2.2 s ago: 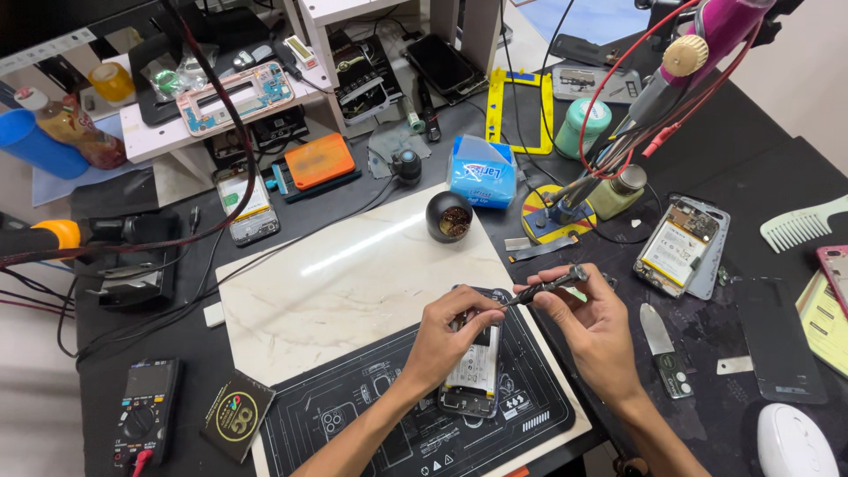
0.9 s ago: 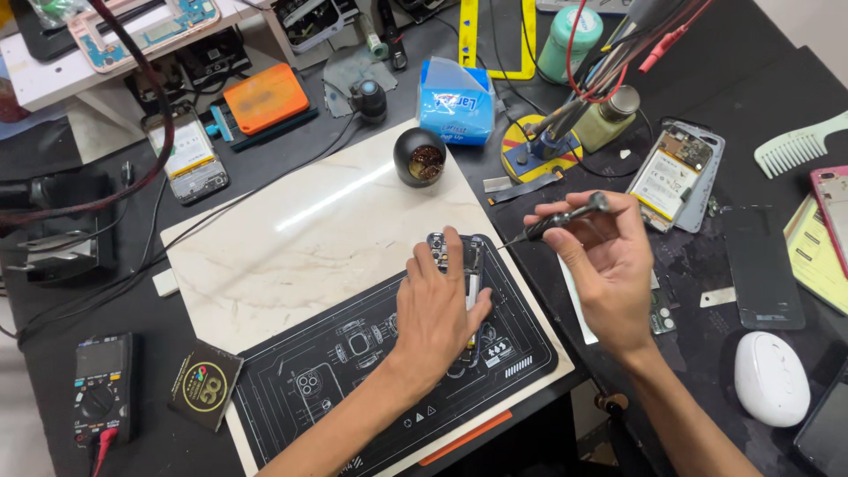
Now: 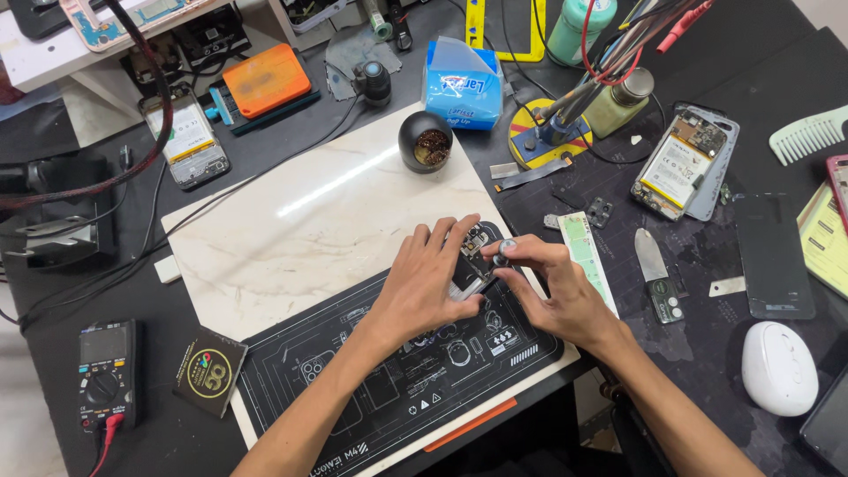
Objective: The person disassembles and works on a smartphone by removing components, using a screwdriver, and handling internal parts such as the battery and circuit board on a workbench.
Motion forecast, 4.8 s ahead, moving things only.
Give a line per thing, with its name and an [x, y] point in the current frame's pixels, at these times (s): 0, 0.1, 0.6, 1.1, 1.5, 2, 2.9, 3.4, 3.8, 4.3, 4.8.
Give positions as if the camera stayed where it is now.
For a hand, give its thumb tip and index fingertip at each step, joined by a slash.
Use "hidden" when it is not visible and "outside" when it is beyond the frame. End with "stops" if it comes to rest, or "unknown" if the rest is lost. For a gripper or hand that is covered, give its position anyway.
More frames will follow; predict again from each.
black precision screwdriver: [504, 254] [504, 255] [508, 261] [502, 262] [523, 249] [561, 213] [516, 269] [517, 266] [513, 266] [524, 249] [522, 245]
left hand: [473, 306]/[472, 216] [471, 307]/[470, 217] [490, 305]/[479, 225] [500, 283]/[479, 266] [488, 317]/[479, 301] [484, 336]/[485, 322] [458, 288]/[449, 278] [460, 290]/[451, 282] [461, 289]/[452, 282] [487, 306]/[474, 255] [479, 303]/[476, 269]
right hand: [499, 281]/[511, 250] [498, 281]/[512, 250] [504, 275]/[518, 255] [505, 274]/[513, 256] [528, 252]/[539, 237] [574, 209]/[600, 188] [534, 272]/[565, 248] [536, 267]/[566, 248] [534, 267]/[567, 251] [538, 250]/[551, 236] [530, 251]/[539, 239]

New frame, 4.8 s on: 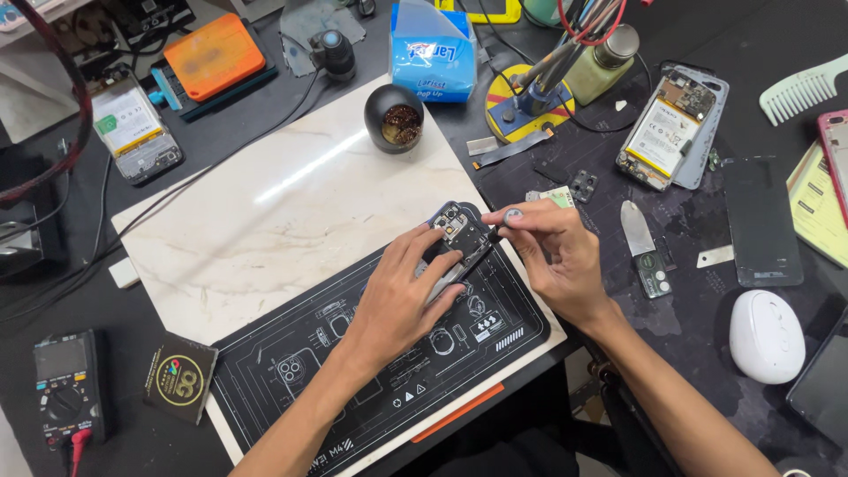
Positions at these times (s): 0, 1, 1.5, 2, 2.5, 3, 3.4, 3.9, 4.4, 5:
black precision screwdriver: [501, 228] [495, 228] [499, 230] [493, 234] [501, 247] [500, 246] [500, 248] [517, 233] [508, 218] [495, 214]
opened smartphone with exposed battery: [431, 258] [426, 271] [426, 271] [426, 271] [426, 271] [426, 271] [426, 271] [426, 271] [427, 271] [408, 275]
left hand: [460, 290]/[455, 254] [458, 300]/[473, 287] [466, 298]/[472, 292] [441, 258]/[432, 254] [436, 252]/[428, 242] [433, 250]/[425, 245] [433, 252]/[426, 248] [443, 247]/[425, 212] [451, 304]/[439, 233] [427, 309]/[421, 248]
right hand: [509, 234]/[518, 220] [501, 229]/[511, 215] [499, 238]/[515, 219] [503, 239]/[503, 218] [524, 256]/[560, 236] [523, 256]/[562, 236] [523, 257]/[561, 237] [538, 244]/[575, 224] [523, 222]/[541, 202] [509, 217]/[527, 195]

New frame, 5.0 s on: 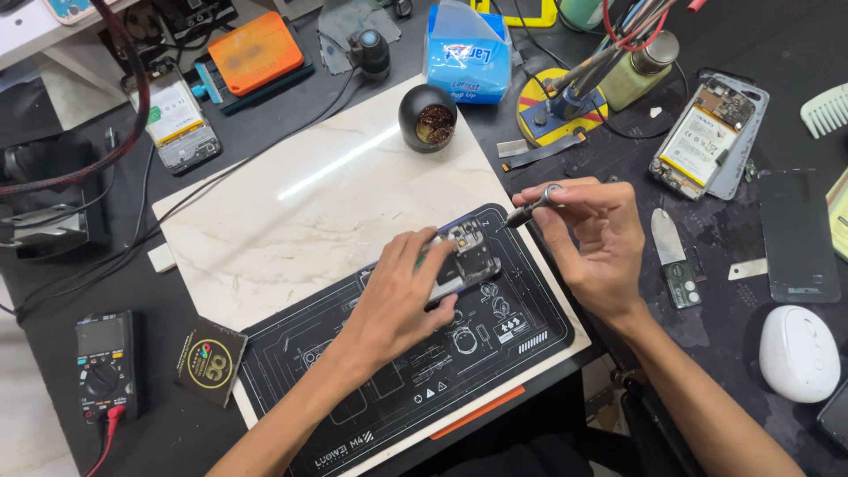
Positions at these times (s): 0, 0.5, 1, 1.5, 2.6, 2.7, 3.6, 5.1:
black precision screwdriver: [527, 211] [512, 225] [502, 230] [492, 229] [503, 229] [500, 228] [498, 264] [362, 268]
opened smartphone with exposed battery: [433, 269] [436, 283] [434, 288] [432, 287] [432, 287] [432, 287] [432, 287] [411, 291]
left hand: [451, 304]/[448, 242] [453, 321]/[458, 266] [460, 312]/[457, 271] [502, 297]/[493, 285] [490, 288]/[485, 278] [468, 289]/[464, 278] [434, 277]/[436, 278] [362, 341]/[361, 307]
right hand: [541, 215]/[562, 193] [521, 236]/[532, 217] [498, 243]/[515, 225] [502, 237]/[505, 220] [511, 228]/[516, 208] [512, 232]/[511, 211] [519, 273]/[559, 253] [382, 275]/[371, 259]

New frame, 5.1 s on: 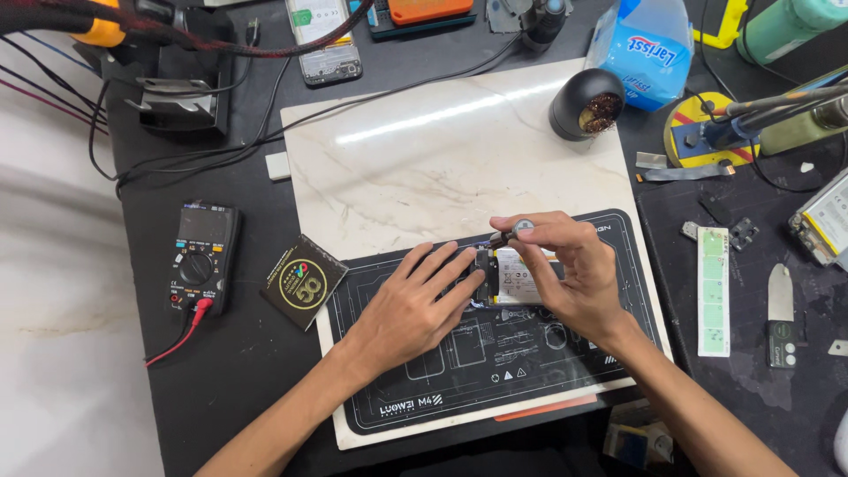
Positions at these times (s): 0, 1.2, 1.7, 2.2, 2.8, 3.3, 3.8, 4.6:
black precision screwdriver: [506, 237] [500, 246] [631, 221] [686, 270] [686, 274] [666, 281] [673, 298] [579, 286]
opened smartphone with exposed battery: [527, 274] [537, 278] [535, 276] [545, 259] stops
left hand: [464, 308]/[477, 274] [465, 306]/[482, 273] [490, 319]/[484, 256] [510, 302]/[503, 242] [587, 308]/[583, 282] [594, 306]/[593, 297] [586, 303]/[590, 293] [519, 289]/[518, 280]
right hand: [519, 250]/[526, 231] [499, 250]/[507, 230] [651, 226]/[693, 203] [700, 274]/[738, 256] [715, 266]/[754, 255] [698, 279]/[735, 269] [694, 305]/[759, 305] [582, 296]/[640, 283]

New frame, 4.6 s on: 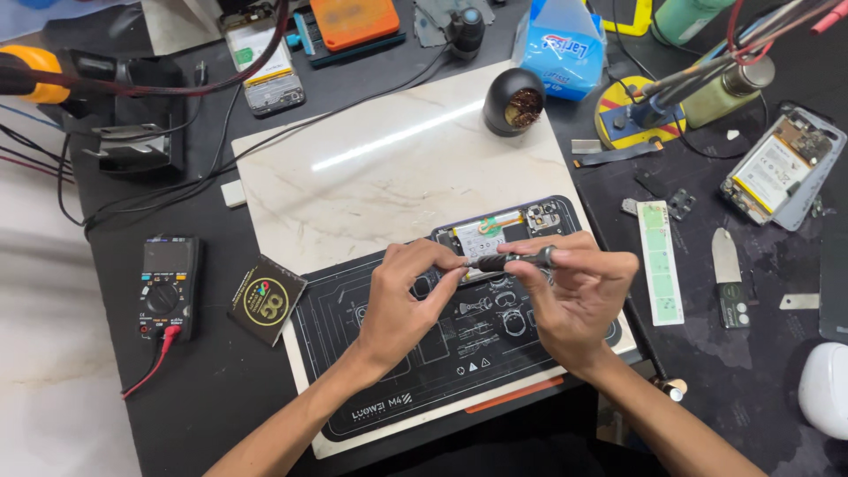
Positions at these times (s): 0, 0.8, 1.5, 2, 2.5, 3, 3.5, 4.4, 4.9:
black precision screwdriver: [510, 261] [482, 264] [468, 268] [468, 274] [470, 283] [471, 282] [466, 271] [630, 229] [633, 237]
left hand: [462, 273]/[460, 265] [445, 276]/[447, 267] [447, 285]/[444, 266] [412, 276]/[432, 249] [413, 276]/[433, 249] [406, 276]/[423, 231] [444, 301]/[444, 230] [483, 270]/[479, 227] [571, 289]/[572, 267]
right hand: [516, 271]/[562, 251] [499, 272]/[522, 255] [480, 277]/[492, 261] [479, 286]/[480, 272] [453, 295]/[474, 277] [462, 288]/[474, 276] [472, 284]/[475, 268] [640, 232]/[661, 212] [656, 230]/[684, 206]

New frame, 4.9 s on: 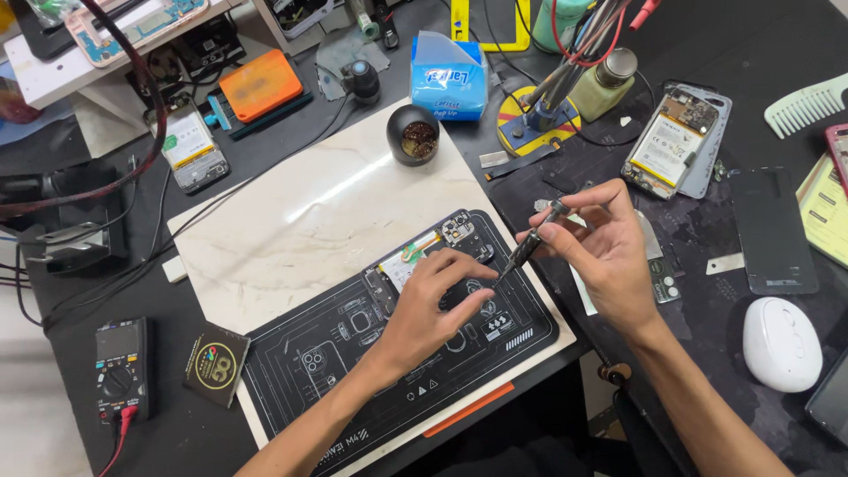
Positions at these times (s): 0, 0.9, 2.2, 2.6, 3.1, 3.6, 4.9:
black precision screwdriver: [531, 240] [522, 266] [366, 284] [375, 284] [367, 285] [369, 283] [482, 231]
left hand: [489, 299]/[488, 278] [478, 295]/[478, 292] [396, 340]/[346, 260] [395, 339]/[347, 261] [395, 339]/[348, 261] [396, 338]/[352, 260] [400, 325]/[373, 266]
right hand: [549, 230]/[567, 204] [540, 272]/[574, 250] [377, 293]/[368, 278] [371, 300]/[375, 276] [363, 297]/[368, 278] [369, 296]/[372, 274] [496, 231]/[512, 210]

